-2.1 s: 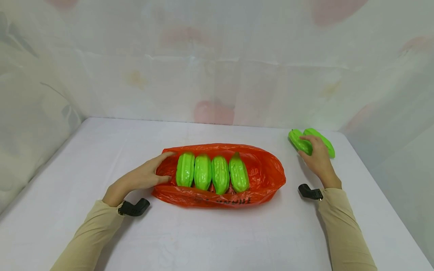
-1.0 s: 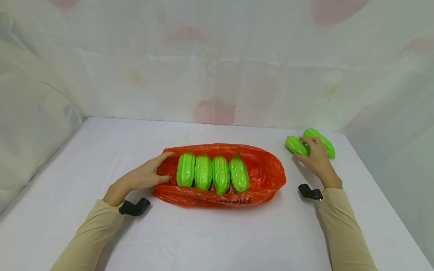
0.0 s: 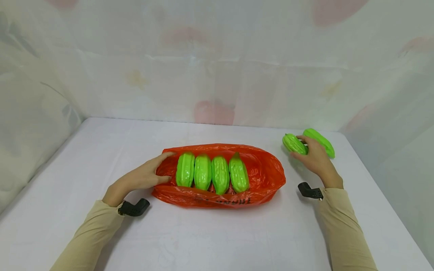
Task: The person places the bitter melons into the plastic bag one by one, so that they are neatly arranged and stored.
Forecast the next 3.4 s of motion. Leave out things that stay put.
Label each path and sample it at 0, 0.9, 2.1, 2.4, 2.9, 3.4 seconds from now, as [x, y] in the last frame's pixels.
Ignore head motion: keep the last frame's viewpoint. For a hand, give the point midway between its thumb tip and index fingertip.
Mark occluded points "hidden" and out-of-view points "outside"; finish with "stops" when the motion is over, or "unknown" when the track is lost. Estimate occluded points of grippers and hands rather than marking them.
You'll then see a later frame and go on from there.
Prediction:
green bitter melon: [296, 145] [291, 143] [287, 142] [283, 141] [275, 142] [268, 145]
right hand: [291, 145] [285, 143] [281, 138] [278, 137] [268, 141] [261, 144]

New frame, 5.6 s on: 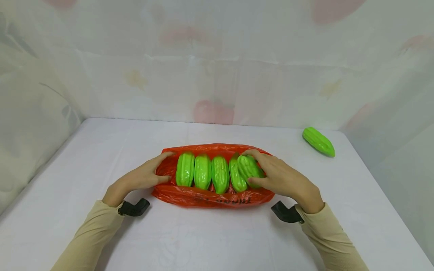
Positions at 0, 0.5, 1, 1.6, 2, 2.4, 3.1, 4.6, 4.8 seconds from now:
right hand: [242, 169] [246, 163] [247, 165] [248, 164] [250, 161] [256, 157] [268, 147] [285, 140] [288, 140]

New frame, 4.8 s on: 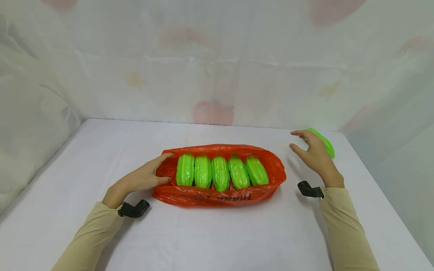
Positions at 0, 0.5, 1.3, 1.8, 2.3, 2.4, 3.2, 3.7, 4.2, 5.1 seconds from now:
green bitter melon: [321, 142] [321, 142] [316, 141] [315, 140] [313, 142] [313, 142] [311, 141] [303, 138] [293, 134] [281, 136]
right hand: [288, 140] [293, 141] [305, 140] [308, 140] [307, 142] [307, 143] [303, 142] [296, 138] [286, 135] [273, 136]

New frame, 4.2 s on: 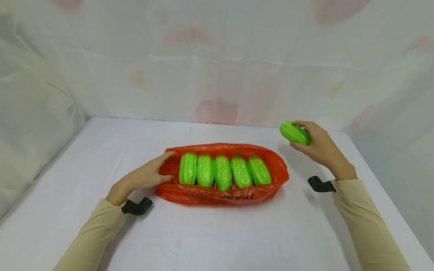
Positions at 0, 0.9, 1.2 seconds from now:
green bitter melon: [296, 134] [284, 136] hidden
right hand: [289, 135] [276, 135] unknown

